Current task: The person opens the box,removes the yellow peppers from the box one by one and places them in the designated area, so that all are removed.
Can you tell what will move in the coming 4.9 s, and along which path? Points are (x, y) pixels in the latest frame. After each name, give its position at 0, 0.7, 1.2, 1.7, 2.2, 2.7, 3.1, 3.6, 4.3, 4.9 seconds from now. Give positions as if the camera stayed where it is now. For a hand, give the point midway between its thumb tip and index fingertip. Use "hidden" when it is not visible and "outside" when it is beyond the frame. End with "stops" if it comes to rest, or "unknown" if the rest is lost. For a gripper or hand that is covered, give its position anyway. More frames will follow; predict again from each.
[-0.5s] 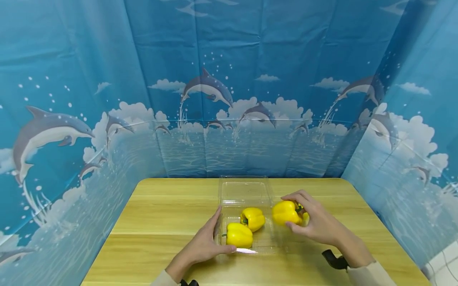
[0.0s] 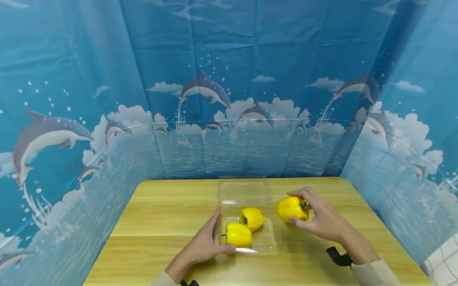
yellow bell pepper: (292, 209) (305, 205) (311, 200) (315, 198) (318, 196) (321, 196) (323, 199) (322, 202) (320, 205) (318, 208)
right hand: (296, 206) (309, 200) (316, 196) (318, 192) (322, 191) (326, 191) (325, 195) (323, 197) (320, 202) (318, 206)

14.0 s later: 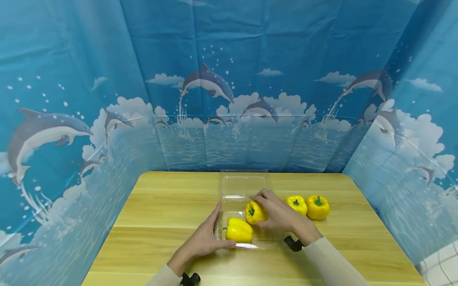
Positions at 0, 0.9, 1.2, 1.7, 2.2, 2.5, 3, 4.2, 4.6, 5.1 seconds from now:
yellow bell pepper: (256, 212) (258, 213) (259, 213) (261, 213) (266, 214) (268, 213) (269, 214) (280, 213) (285, 215) (292, 217)
right hand: (260, 210) (262, 212) (264, 213) (266, 213) (271, 214) (273, 214) (274, 214) (284, 213) (289, 216) (297, 217)

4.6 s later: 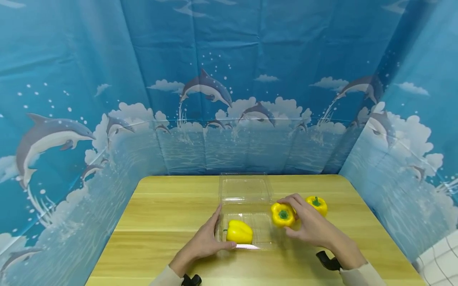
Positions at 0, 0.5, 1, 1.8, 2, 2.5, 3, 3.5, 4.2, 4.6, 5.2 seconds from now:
yellow bell pepper: (283, 214) (291, 216) (297, 219) (302, 223) (302, 225) (302, 230) (301, 233) stops
right hand: (287, 216) (295, 217) (301, 218) (306, 223) (307, 225) (307, 229) stops

